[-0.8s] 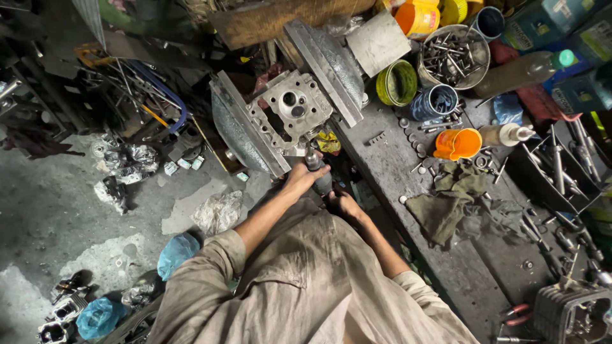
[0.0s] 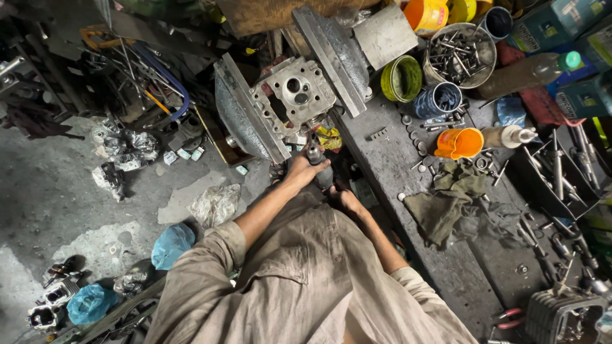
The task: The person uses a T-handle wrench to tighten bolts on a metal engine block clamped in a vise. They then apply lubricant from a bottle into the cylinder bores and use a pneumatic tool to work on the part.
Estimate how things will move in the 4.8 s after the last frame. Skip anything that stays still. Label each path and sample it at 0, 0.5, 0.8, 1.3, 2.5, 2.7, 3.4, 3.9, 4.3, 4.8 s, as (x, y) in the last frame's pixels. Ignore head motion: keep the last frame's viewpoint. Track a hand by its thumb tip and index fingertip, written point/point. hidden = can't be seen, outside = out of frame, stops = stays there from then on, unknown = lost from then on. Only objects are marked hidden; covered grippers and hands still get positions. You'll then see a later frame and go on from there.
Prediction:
left hand: (333, 160)/(325, 148) (333, 157)/(326, 144) (333, 156)/(324, 142) (334, 157)/(325, 147) (333, 143)/(329, 152) (332, 143)/(330, 150) (321, 126)/(328, 122) (309, 116)/(317, 114) (312, 121)/(317, 119) (328, 165)/(315, 141)
right hand: (321, 179)/(314, 181) (319, 178)/(313, 179) (318, 178)/(313, 178) (305, 189)/(317, 169) (323, 183)/(328, 172) (324, 184)/(328, 175) (325, 184)/(323, 178) (323, 185)/(324, 177) (328, 185)/(328, 178) (328, 186)/(328, 180)

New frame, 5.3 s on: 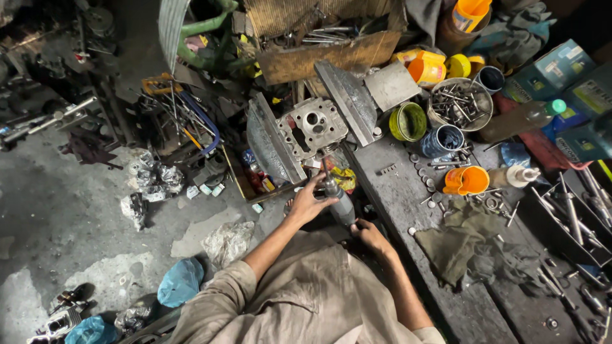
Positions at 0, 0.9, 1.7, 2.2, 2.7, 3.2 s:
left hand: (341, 199)/(328, 169) (337, 211)/(338, 179) (341, 198)/(333, 189) (341, 201)/(331, 191) stops
right hand: (345, 221)/(347, 214) (352, 234)/(353, 225) (347, 218)/(345, 224) (345, 221)/(343, 222) (345, 220)/(346, 216) (344, 218)/(347, 214)

